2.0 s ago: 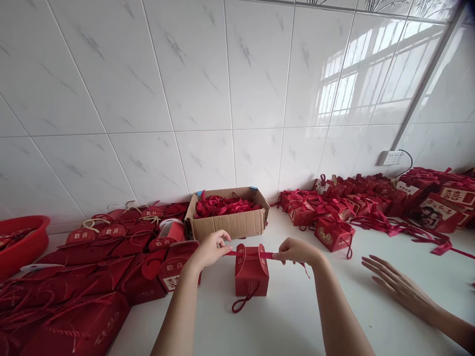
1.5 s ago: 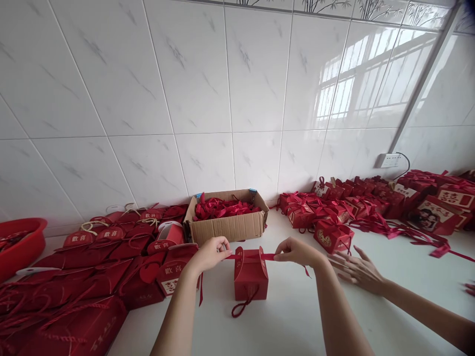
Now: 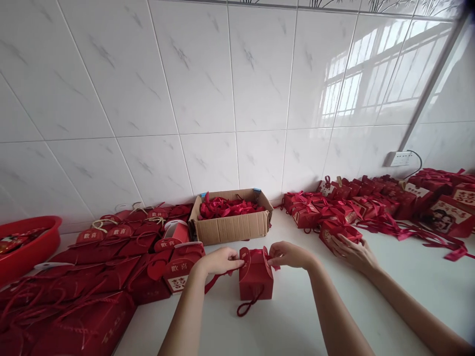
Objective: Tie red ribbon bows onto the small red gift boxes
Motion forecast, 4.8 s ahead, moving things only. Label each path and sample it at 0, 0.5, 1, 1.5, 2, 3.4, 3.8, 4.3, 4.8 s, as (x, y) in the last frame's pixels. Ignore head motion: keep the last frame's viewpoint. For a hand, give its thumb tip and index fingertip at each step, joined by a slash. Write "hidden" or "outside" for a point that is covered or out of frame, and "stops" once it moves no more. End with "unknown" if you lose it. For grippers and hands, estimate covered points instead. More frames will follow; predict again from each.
small red gift box with cord loop: (255, 276) (257, 272) (260, 272) (260, 274) (262, 273) (254, 296) (252, 294) (263, 289) (270, 288)
red satin ribbon: (270, 259) (275, 261) (280, 265) (278, 255) (283, 250) (276, 227) (279, 226) (283, 228) (289, 224)
left hand: (248, 262)/(236, 269) (253, 258)/(241, 264) (253, 259)/(240, 267) (242, 243)/(227, 253) (235, 225)/(244, 233) (230, 233)/(231, 226) (228, 236)/(231, 228) (233, 235)/(233, 228) (235, 231)/(233, 224)
right hand: (267, 263)/(273, 263) (266, 252)/(281, 266) (353, 234)/(344, 231) (279, 249)/(279, 250) (284, 241)/(277, 244) (283, 233)/(284, 237) (283, 233)/(284, 229) (288, 228)/(287, 228) (293, 227)/(293, 228)

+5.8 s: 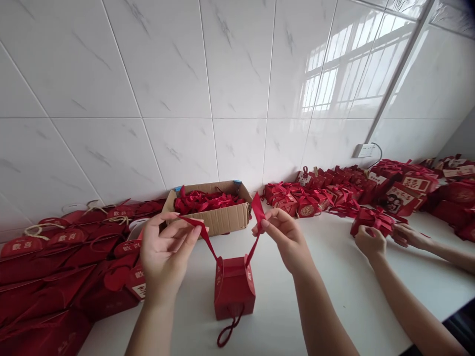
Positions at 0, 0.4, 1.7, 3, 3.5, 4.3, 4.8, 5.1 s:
small red gift box with cord loop: (235, 290) (236, 289) (235, 289) (234, 294) (235, 294) (239, 293) (247, 302) (247, 303)
red satin ribbon: (258, 218) (241, 227) (228, 247) (231, 276) (234, 278) (245, 277) (244, 281) (243, 279)
left hand: (201, 226)/(184, 216) (223, 238)/(220, 233) (227, 230)/(227, 228) (222, 283)/(221, 274) (222, 282)/(205, 295) (231, 281)/(223, 282) (239, 286)/(228, 286) (238, 286)/(227, 285)
right hand: (265, 219)/(266, 223) (252, 230)/(249, 231) (245, 239)/(234, 246) (243, 267)/(253, 272) (244, 269)/(261, 279) (257, 271)/(257, 275) (251, 268)/(246, 270) (246, 268)/(242, 268)

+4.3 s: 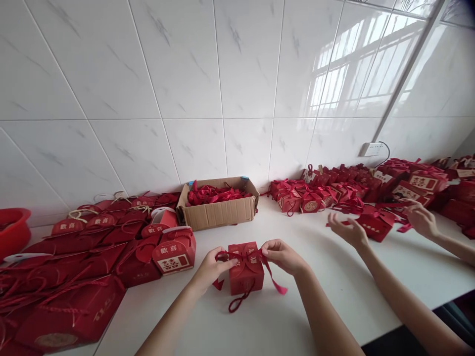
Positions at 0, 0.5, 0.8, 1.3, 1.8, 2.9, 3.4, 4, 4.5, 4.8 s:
small red gift box with cord loop: (246, 269) (252, 275) (252, 277) (254, 275) (252, 278) (250, 282) (251, 282) (250, 284) (251, 290) (249, 303)
red satin ribbon: (251, 256) (250, 259) (249, 258) (250, 253) (247, 257) (245, 256) (248, 257) (247, 256) (250, 261) (253, 276)
left hand: (238, 259)/(232, 260) (245, 263)/(236, 264) (245, 264)/(235, 263) (240, 254)/(230, 267) (234, 256)/(233, 260) (245, 255)/(242, 259) (242, 261)/(245, 265) (242, 259)/(244, 254) (250, 279)/(249, 272) (249, 277)/(247, 282)
right hand: (261, 251)/(261, 256) (256, 247)/(252, 250) (252, 248)/(248, 248) (252, 248)/(245, 245) (253, 249)/(253, 255) (250, 253)/(247, 252) (253, 256)/(245, 253) (252, 257)/(249, 259) (254, 260)/(250, 261) (264, 274)/(257, 268)

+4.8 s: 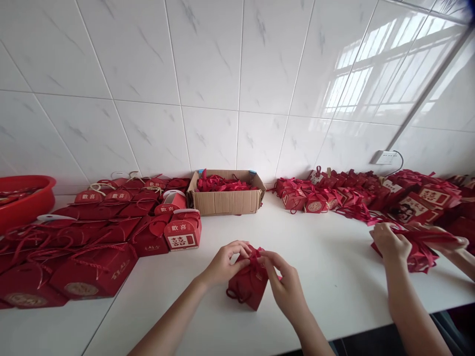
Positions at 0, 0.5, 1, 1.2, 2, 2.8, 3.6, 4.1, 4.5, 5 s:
small red gift box with cord loop: (249, 281) (251, 282) (249, 282) (249, 283) (252, 287) (252, 288) (254, 289) (256, 290) stops
red satin ribbon: (255, 258) (259, 261) (262, 264) (260, 264) (252, 274) (254, 274) stops
left hand: (251, 259)/(249, 263) (251, 260)/(249, 263) (253, 260)/(252, 263) (251, 261)/(252, 264) (242, 261)/(242, 265) (247, 266)/(243, 269) (260, 264)/(243, 269) (259, 277)/(247, 271) (261, 267)/(251, 270) (261, 279)/(257, 277)
right hand: (266, 257)/(259, 252) (269, 265)/(264, 256) (262, 253)/(255, 247) (264, 259)/(258, 260) (269, 282)/(247, 284) (272, 276)/(256, 279) (273, 268)/(271, 267) (279, 267)/(277, 260) (274, 266)/(272, 263) (274, 266)/(276, 264)

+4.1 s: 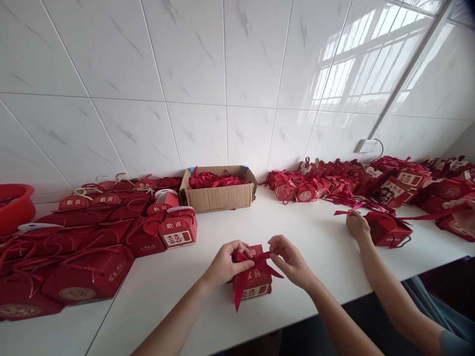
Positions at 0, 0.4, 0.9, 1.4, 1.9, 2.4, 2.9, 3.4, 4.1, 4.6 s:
small red gift box with cord loop: (252, 276) (252, 276) (253, 279) (253, 279) (254, 279) (272, 207) (265, 188) stops
red satin ribbon: (254, 262) (251, 263) (254, 265) (255, 266) (265, 180) stops
small red gift box with cord loop: (178, 228) (178, 228) (178, 228) (178, 228) (178, 228) (178, 228) (179, 227) (211, 230) stops
left hand: (254, 264)/(242, 260) (255, 255)/(247, 259) (256, 266)/(252, 265) (257, 267)/(252, 265) (242, 249)/(244, 244) (220, 241)/(221, 234) (195, 231)/(179, 221) (200, 238)/(198, 220) (205, 238)/(195, 233) (209, 248)/(203, 224)
right hand: (272, 253)/(270, 248) (267, 253)/(266, 250) (268, 253)/(270, 251) (269, 253)/(274, 253) (271, 310)/(265, 244) (277, 238)/(287, 219) (274, 240)/(277, 229) unknown

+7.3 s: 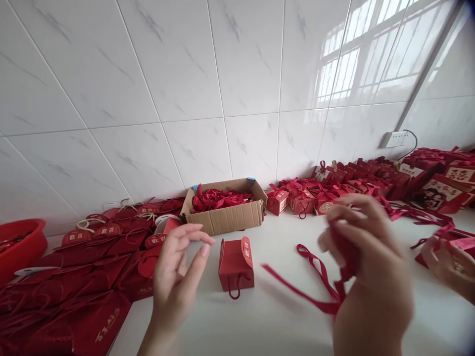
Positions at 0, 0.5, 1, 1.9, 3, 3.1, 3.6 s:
small red gift box with cord loop: (236, 264) (236, 264) (236, 264) (239, 266) (236, 265) (237, 266) (244, 271)
red satin ribbon: (341, 267) (277, 286) (263, 256) (268, 275) (253, 238) (258, 239) (268, 277)
left hand: (205, 245)/(200, 229) (252, 258)/(253, 260) (235, 245)/(235, 252) (235, 250)/(242, 246) (222, 259)/(221, 260) (222, 257)/(225, 256) (225, 256)/(231, 244)
right hand: (337, 224)/(335, 210) (253, 264)/(244, 243) (247, 255)/(246, 246) (253, 242)/(264, 246) (290, 216)/(288, 220) (309, 213)/(308, 216) (240, 248)/(236, 255)

